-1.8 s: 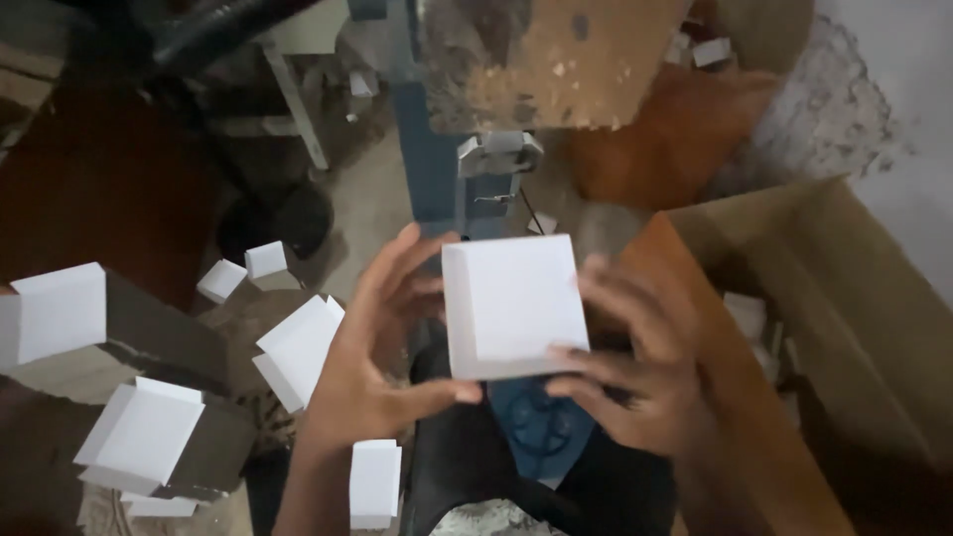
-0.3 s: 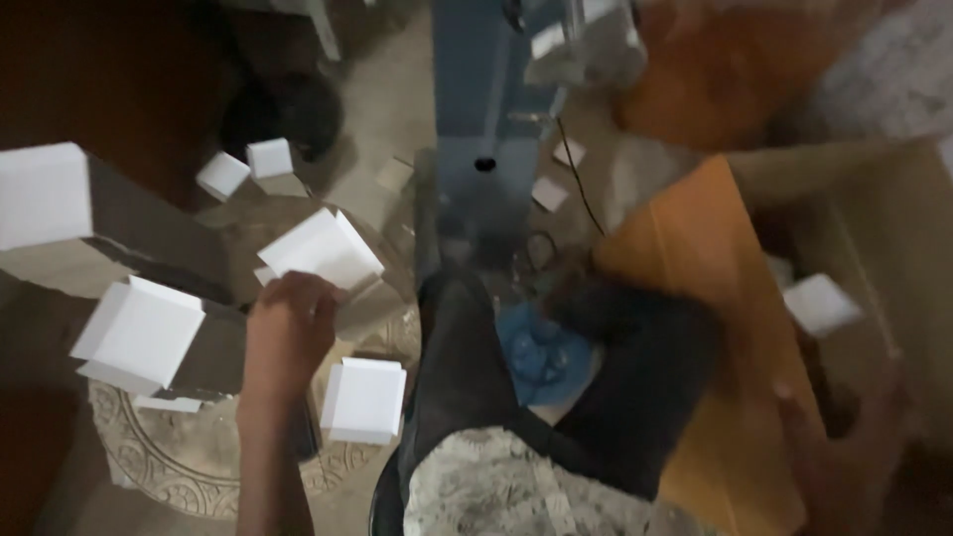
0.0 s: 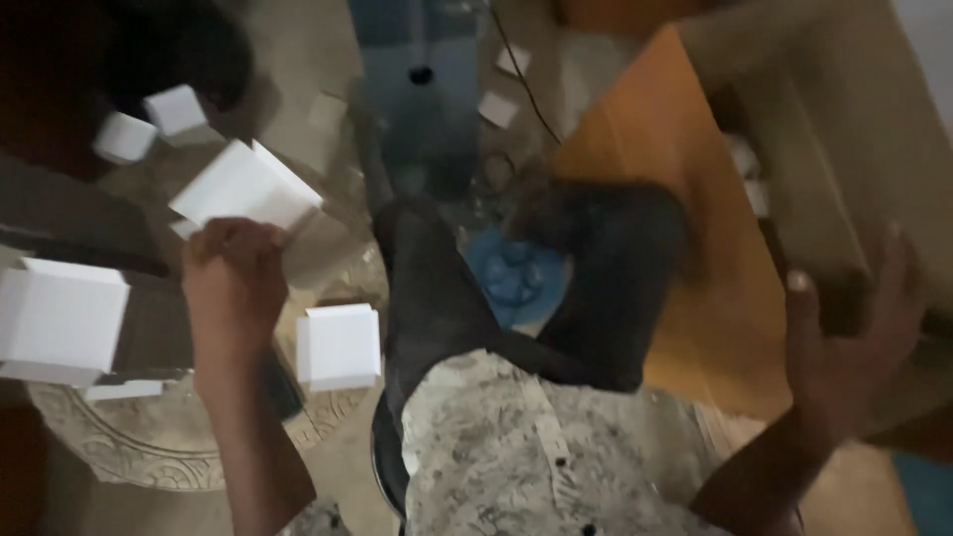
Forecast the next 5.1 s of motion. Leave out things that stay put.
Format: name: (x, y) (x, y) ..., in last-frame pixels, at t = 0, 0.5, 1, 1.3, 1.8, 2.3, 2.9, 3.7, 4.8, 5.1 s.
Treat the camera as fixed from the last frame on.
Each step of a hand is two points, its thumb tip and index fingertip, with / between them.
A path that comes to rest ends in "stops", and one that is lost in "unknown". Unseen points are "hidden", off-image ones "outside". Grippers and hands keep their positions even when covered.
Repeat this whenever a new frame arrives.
small white cardboard box: (246, 195) (240, 200) (432, 171) outside outside outside outside outside outside outside
left hand: (268, 237)/(272, 237) (266, 246)/(262, 240) (345, 168)/(335, 157) outside outside outside outside outside outside (489, 80)/outside
right hand: (789, 276)/(892, 239) (756, 240)/(795, 205) (482, 217)/(486, 124) outside outside outside outside outside outside (572, 49)/(564, 8)

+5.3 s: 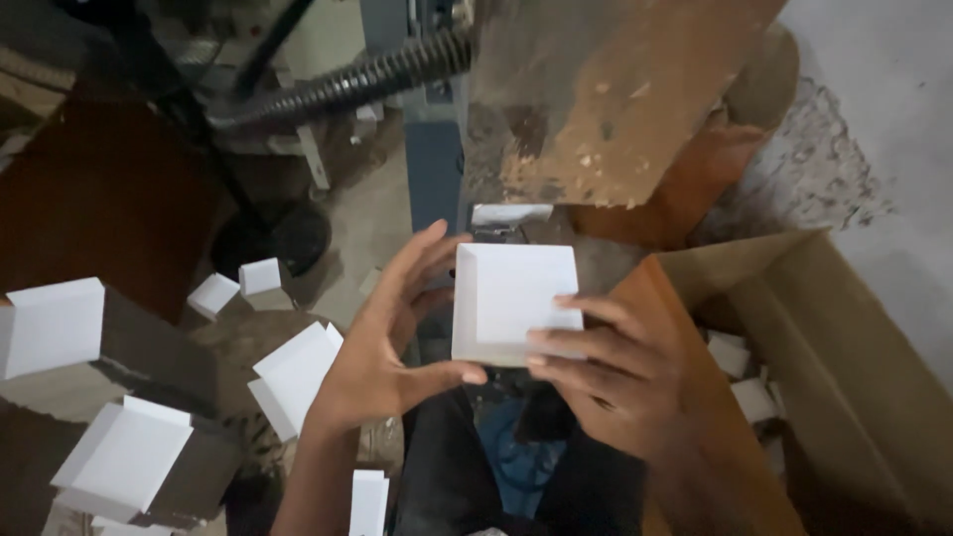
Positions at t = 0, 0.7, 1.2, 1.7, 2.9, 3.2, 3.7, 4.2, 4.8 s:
small white cardboard box: (515, 302) (809, 368) (764, 391) stops
small white cardboard box: (295, 378) (308, 364) (480, 333) (500, 234) (525, 231) (526, 239) (505, 229) (530, 217) (516, 219)
left hand: (482, 382)/(435, 226) (335, 408)/(333, 392) (442, 316)/(438, 299) (453, 221)/(454, 201) (483, 228)/(471, 196) (474, 226)/(485, 220) (445, 218)/(459, 194) (477, 242)/(501, 216) (485, 247)/(429, 180)
right hand: (534, 378)/(536, 356) (722, 393)/(795, 354) (485, 350)/(504, 290) (540, 224)/(552, 211) (556, 234)/(579, 201) (580, 222)/(639, 176) (557, 227)/(570, 209) (568, 241)/(614, 196) (549, 241)/(565, 203)

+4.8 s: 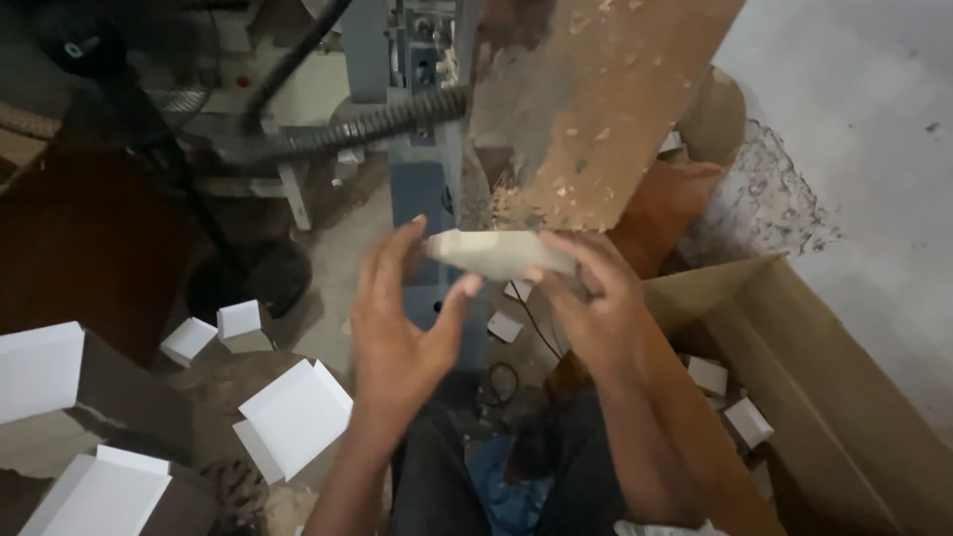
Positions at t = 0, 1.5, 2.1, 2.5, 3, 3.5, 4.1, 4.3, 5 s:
small white cardboard box: (500, 253) (720, 368) stops
small white cardboard box: (293, 418) (398, 390) (490, 272) (526, 267) (499, 257) (492, 249) (496, 249) (494, 250) (505, 269)
left hand: (473, 280)/(420, 219) (360, 418)/(359, 405) (445, 252)/(456, 225) (509, 282)/(528, 266) (460, 244)/(445, 228) (447, 246)/(443, 228) (450, 246)/(448, 225) (450, 243)/(448, 223) (463, 269)/(463, 250)
right hand: (531, 272)/(545, 237) (510, 424)/(532, 353) (534, 261)/(546, 254) (551, 270)/(570, 240) (538, 248)/(546, 233) (530, 250)/(546, 227) (530, 251)/(539, 223) (532, 249)/(538, 218) (545, 250)/(581, 205)

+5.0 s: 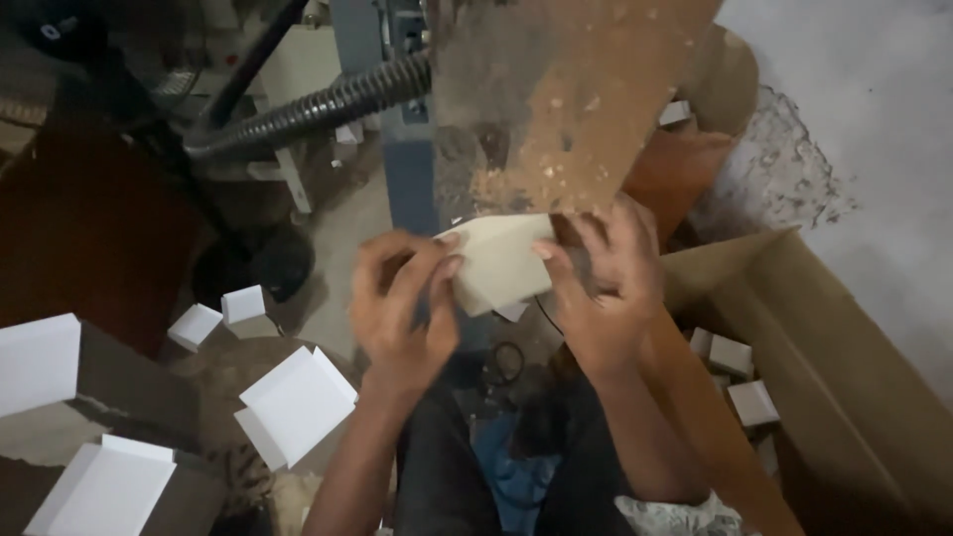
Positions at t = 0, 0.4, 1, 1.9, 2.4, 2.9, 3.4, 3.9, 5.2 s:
small white cardboard box: (500, 261) (481, 266) (480, 254) (500, 305) (511, 383) (709, 337) hidden hidden hidden
small white cardboard box: (295, 406) (295, 406) (295, 406) (295, 406) (295, 406) (295, 386) (299, 391) (508, 258) (501, 241)
left hand: (454, 263)/(453, 244) (437, 262)/(427, 245) (418, 248)/(411, 229) (458, 364)/(401, 240) (458, 475)/(432, 311) (322, 426)/(322, 412) (335, 407)/(336, 397) (444, 253)/(441, 222) (445, 265)/(460, 238)
right hand: (541, 242)/(579, 193) (541, 252)/(561, 233) (531, 232)/(564, 196) (526, 357)/(546, 325) (556, 473)/(570, 311) (715, 452)/(752, 399) (509, 418)/(512, 353) (525, 260)/(556, 229) (535, 249)/(568, 209)

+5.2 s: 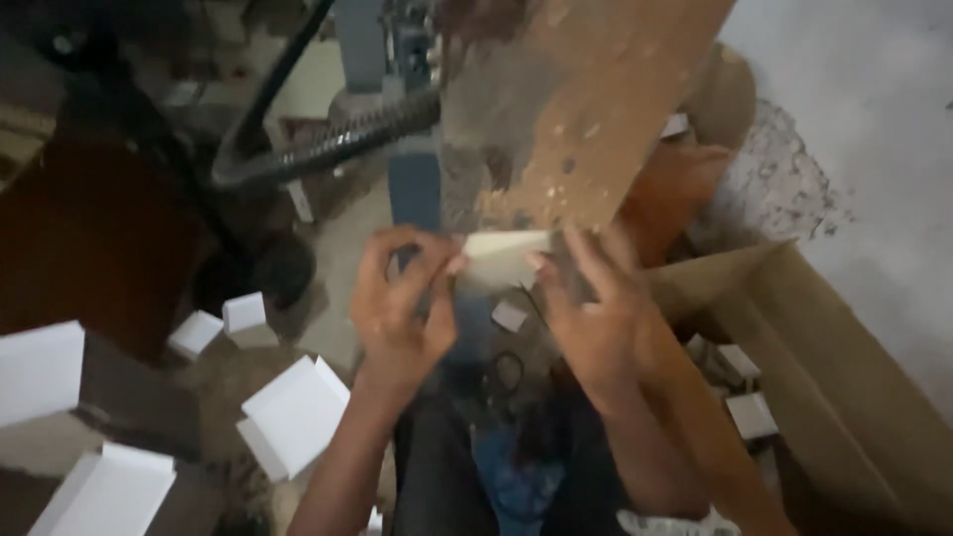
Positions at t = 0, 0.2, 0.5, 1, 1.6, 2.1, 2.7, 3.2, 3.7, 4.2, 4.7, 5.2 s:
small white cardboard box: (503, 258) (494, 271) (535, 434) hidden hidden hidden hidden (606, 435) (549, 384) (528, 365) (478, 283) (463, 312)
left hand: (449, 280)/(464, 255) (443, 280)/(455, 263) (489, 335)/(481, 308) (469, 483)/(466, 473) (491, 450)/(489, 435) (512, 432)/(517, 419) (521, 397)/(530, 383) (571, 413)/(597, 388) (528, 424)/(528, 396) (489, 393)/(487, 360) (450, 284)/(446, 273) (431, 337)/(418, 326)
right hand: (536, 266)/(568, 227) (530, 269)/(546, 245) (490, 311)/(497, 292) (663, 419)/(669, 409) (722, 462)/(733, 460) outside (745, 533)/outside (634, 422)/(629, 396) (580, 424)/(585, 402) (550, 376)/(575, 337) (523, 275)/(538, 265) (513, 289)/(516, 276)

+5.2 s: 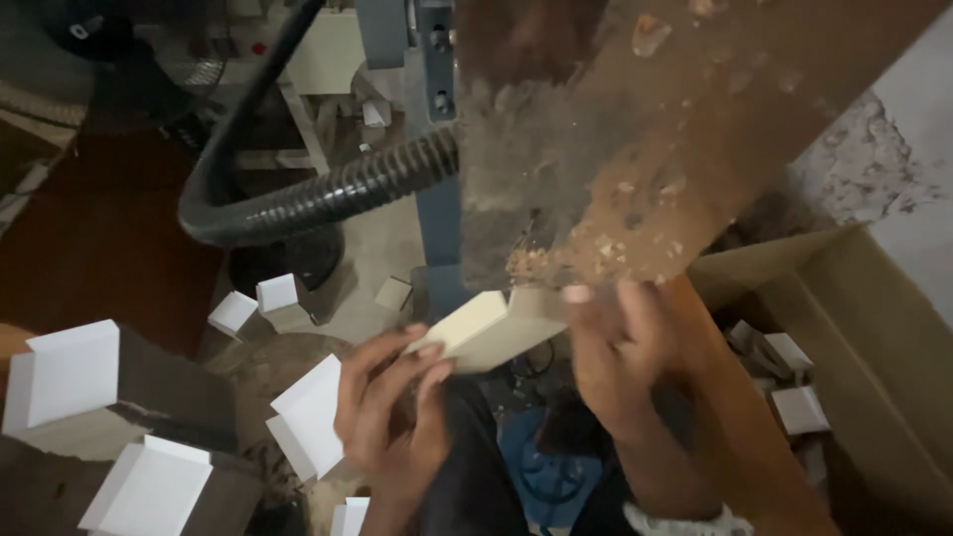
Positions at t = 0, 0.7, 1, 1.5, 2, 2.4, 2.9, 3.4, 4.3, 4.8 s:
small white cardboard box: (491, 328) (532, 305) (549, 296) (515, 278) (527, 324) (547, 411) (573, 409) (786, 369) stops
small white cardboard box: (310, 415) (310, 415) (310, 415) (310, 415) (310, 415) (310, 415) (310, 415) (324, 406) (547, 310) (527, 288)
left hand: (448, 359)/(431, 347) (459, 295)/(447, 265) (500, 327)/(532, 314) (468, 287)/(460, 267) (510, 444)/(451, 283) outside/(472, 354) (514, 491)/(489, 352) (341, 439)/(348, 434) (492, 318)/(479, 289) (484, 296)/(493, 281)
right hand: (559, 297)/(562, 277) (582, 295)/(590, 281) (587, 309)/(596, 275) (568, 278)/(580, 270) (565, 405)/(568, 400) outside/(627, 361) (631, 535)/(670, 403) (747, 461)/(817, 422) (566, 322)/(604, 280) (586, 290)/(597, 263)

